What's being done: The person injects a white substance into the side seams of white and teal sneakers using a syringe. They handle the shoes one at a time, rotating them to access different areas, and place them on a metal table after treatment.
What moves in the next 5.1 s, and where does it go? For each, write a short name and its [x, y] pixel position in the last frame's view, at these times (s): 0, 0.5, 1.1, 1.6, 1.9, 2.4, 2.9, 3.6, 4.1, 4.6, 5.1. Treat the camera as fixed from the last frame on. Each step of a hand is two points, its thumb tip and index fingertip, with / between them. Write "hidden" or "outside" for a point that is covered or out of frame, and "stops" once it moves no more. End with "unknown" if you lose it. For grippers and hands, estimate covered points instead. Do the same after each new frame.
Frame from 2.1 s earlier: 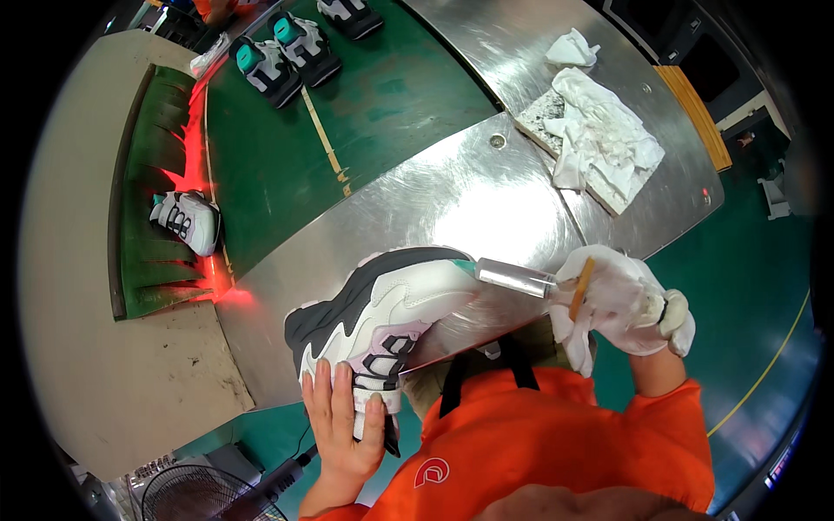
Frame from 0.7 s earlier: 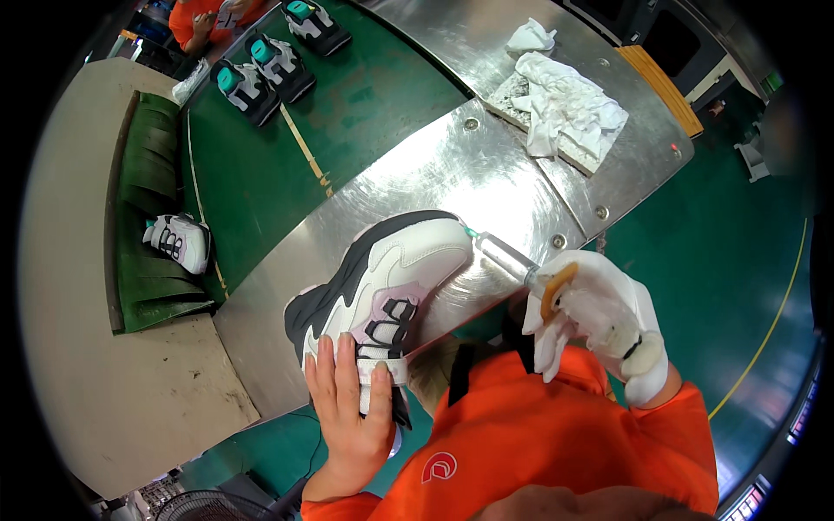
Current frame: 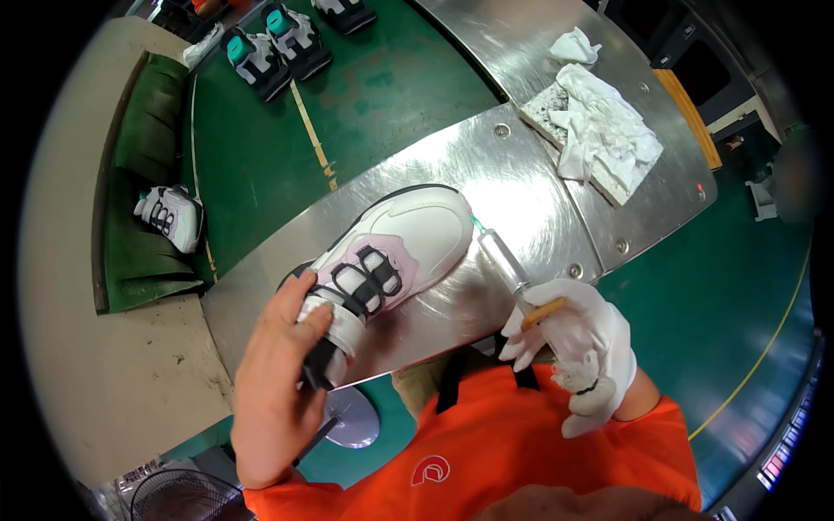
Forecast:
syringe with teal tip: [508, 267] [491, 265] [500, 254] [264, 328] [181, 318] [191, 264] [238, 237] [278, 227] [324, 229] [346, 231] [378, 224]
white and lilac sneaker: [378, 267] [369, 236] [351, 259] [308, 332] [287, 331] [286, 305] [302, 289] [317, 287] [325, 290] [331, 286] [330, 280]
left hand: [318, 357]/[322, 313] [267, 309]/[298, 197] [438, 211]/[443, 189] [216, 287]/[223, 193] [194, 299]/[197, 217] [182, 281]/[192, 226] [201, 274]/[214, 242] [208, 274]/[226, 251] [211, 272]/[232, 252] [213, 270]/[235, 250] [224, 264]/[241, 244]
right hand: [562, 430]/[522, 293] [529, 408]/[492, 301] [564, 389]/[512, 273] [645, 495]/[340, 256] [207, 352]/[215, 271] [195, 319]/[239, 218] [250, 272]/[285, 205] [303, 206]/[300, 208] [372, 183]/[351, 214] [421, 190]/[376, 202] [524, 175]/[409, 181]

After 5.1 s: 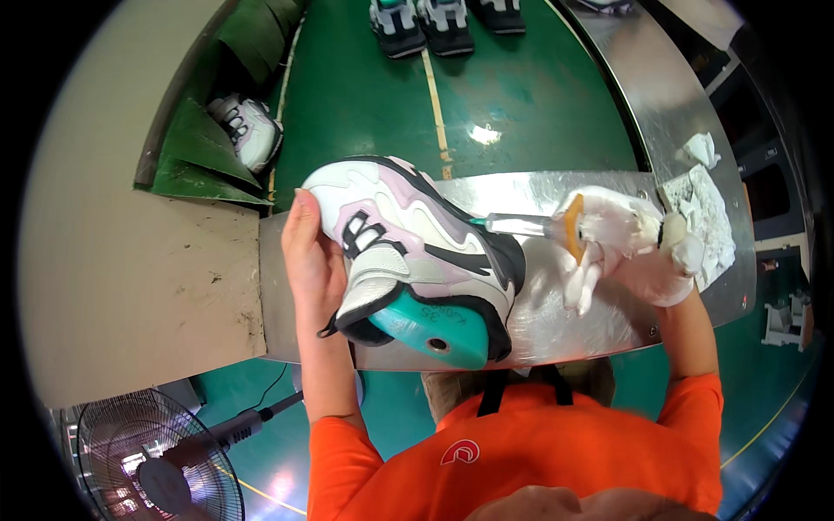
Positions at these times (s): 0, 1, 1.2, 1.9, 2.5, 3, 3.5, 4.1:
syringe with teal tip: [532, 227] [682, 273] [692, 274] [670, 236] [689, 258] [696, 247] [691, 249] [595, 242]
white and lilac sneaker: [410, 254] [271, 93] stops
white and lilac sneaker: [396, 26] [396, 26] [391, 26] [465, 68] [507, 292] [524, 288] [535, 277] hidden
left hand: [306, 190]/[331, 179] outside [395, 4]/[352, 0] [453, 71]/[419, 48] [462, 378]/[489, 367] [478, 346]/[505, 338] [500, 339]/[528, 321] unknown
right hand: [678, 247]/[563, 201] [653, 324]/[685, 269] [652, 321]/[682, 267] [650, 283]/[681, 240] [681, 319]/[689, 257] [710, 324]/[693, 233] [688, 309]/[689, 237] [729, 298]/[636, 225]

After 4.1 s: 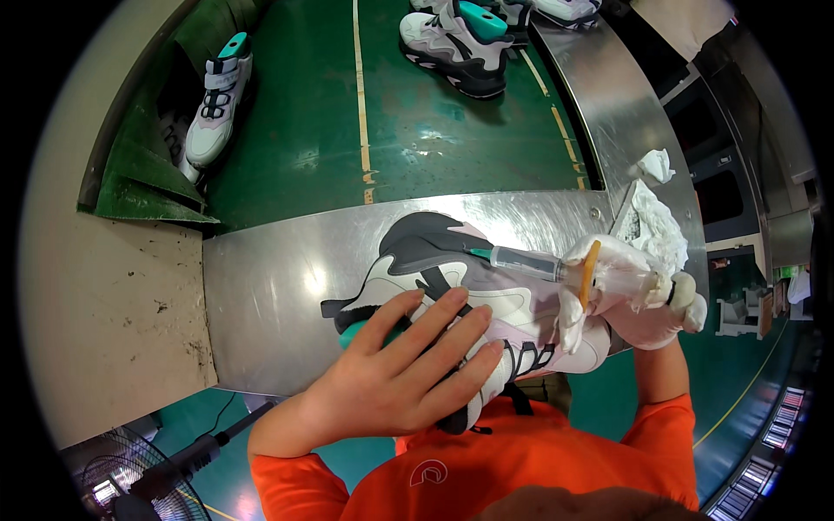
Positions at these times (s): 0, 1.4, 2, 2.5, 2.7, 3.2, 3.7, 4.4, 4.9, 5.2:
syringe with teal tip: [541, 267] [601, 275] [535, 267] [539, 268] [549, 272] [572, 284] [603, 294] [630, 314] [626, 326] [633, 336]
white and lilac sneaker: hidden [479, 307] [466, 303] [467, 304] [471, 308] [474, 309] [479, 310] [501, 312] [493, 323] [492, 329]
right hand: [681, 317]/[584, 249] [700, 342]/[636, 258] [682, 306]/[564, 245] [677, 298]/[566, 252] [691, 289]/[575, 257] [704, 310]/[606, 269] [707, 324]/[636, 284] [710, 373]/[642, 298] [694, 386]/[636, 326] [688, 396]/[635, 342]

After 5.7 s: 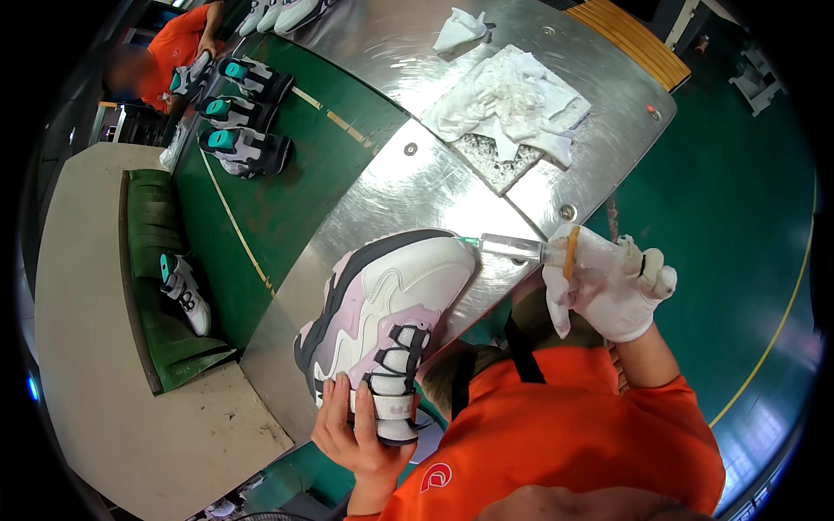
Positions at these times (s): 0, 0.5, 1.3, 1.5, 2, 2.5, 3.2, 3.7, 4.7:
syringe with teal tip: [525, 249] [517, 252] [476, 249] [474, 257] [480, 260] [269, 277] [211, 324] [270, 196] [212, 274]
white and lilac sneaker: [380, 319] [375, 311] [357, 272] [348, 270] [339, 275] [239, 343] [280, 344] [317, 344] [307, 329]
left hand: [406, 399]/[362, 385] [399, 393]/[359, 375] [326, 350]/[286, 304] [312, 348]/[287, 287] [415, 219]/[427, 192] [190, 294]/[196, 233] [197, 337]/[207, 308] [229, 360]/[232, 332] [223, 325]/[230, 297]
right hand: [687, 281]/[554, 258] [672, 284]/[540, 261] [565, 391]/[493, 267] [537, 395]/[483, 295] [542, 389]/[488, 283] [499, 425]/[293, 287] [238, 345]/[232, 304] [350, 268]/[291, 177] [259, 336]/[219, 253]

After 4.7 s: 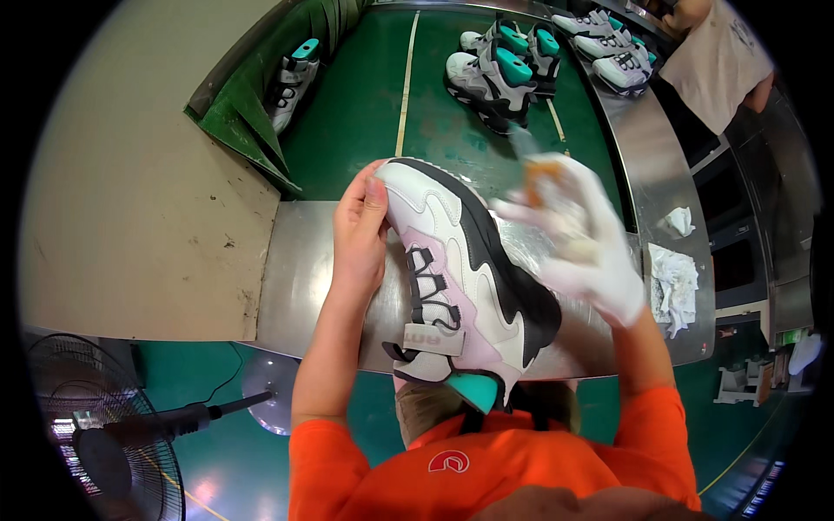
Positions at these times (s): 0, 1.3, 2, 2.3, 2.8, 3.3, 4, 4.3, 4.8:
syringe with teal tip: [537, 167] [514, 228] [445, 135] [574, 135] [627, 315] [595, 277] [582, 270] [582, 271] [589, 272]
white and lilac sneaker: [463, 280] [468, 278] [468, 275] [449, 263] [464, 262] [457, 263] [462, 270] [463, 271] [474, 269]
left hand: [372, 174]/[394, 160] [374, 180]/[392, 163] [375, 178]/[394, 166] [354, 185]/[368, 181] [511, 272]/[482, 239] [503, 255]/[469, 219] [511, 257]/[472, 224] [515, 259]/[477, 223] [516, 261]/[488, 231]
right hand: [534, 272]/[540, 158] [635, 299]/[535, 232] [474, 172]/[449, 121] [610, 172]/[560, 112] [598, 368]/[632, 298] [543, 341]/[577, 290] [529, 340]/[556, 284] [532, 340]/[555, 288] [539, 343]/[565, 291]

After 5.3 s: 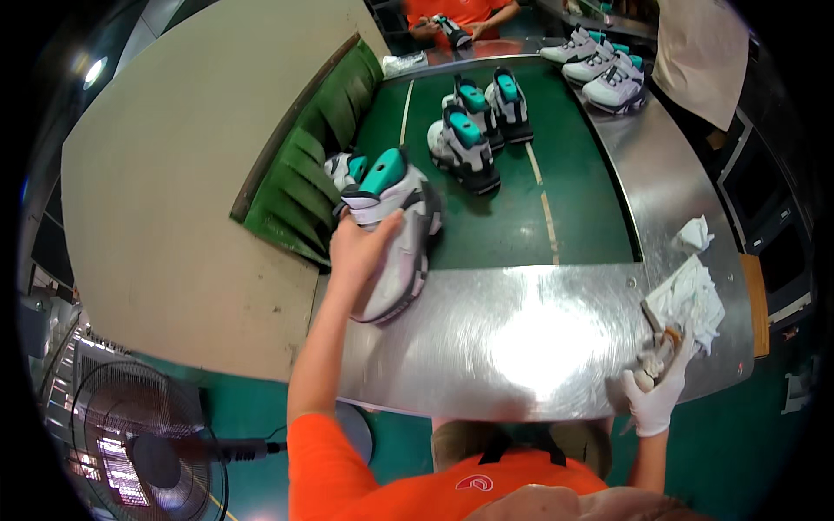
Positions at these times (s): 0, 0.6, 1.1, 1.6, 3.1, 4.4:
syringe with teal tip: [658, 332] [662, 358] [672, 355] [671, 349] [666, 341] [551, 338]
white and lilac sneaker: [391, 234] [371, 167] [354, 174] stops
white and lilac sneaker: [472, 108] [472, 108] [459, 131] [625, 121] [683, 223] [683, 223]
white and lilac sneaker: [509, 104] [509, 104] [509, 104] hidden [506, 368] [487, 352]
left hand: [396, 216]/[360, 209] [377, 138]/[355, 108] [468, 102]/[440, 100] [611, 115]/[599, 78] [441, 407]/[488, 386] [483, 408]/[498, 399]
right hand: [638, 373]/[684, 323] [667, 373]/[676, 370] [626, 382]/[663, 357] [646, 375]/[672, 350] [656, 395]/[687, 337] [663, 376]/[585, 325]

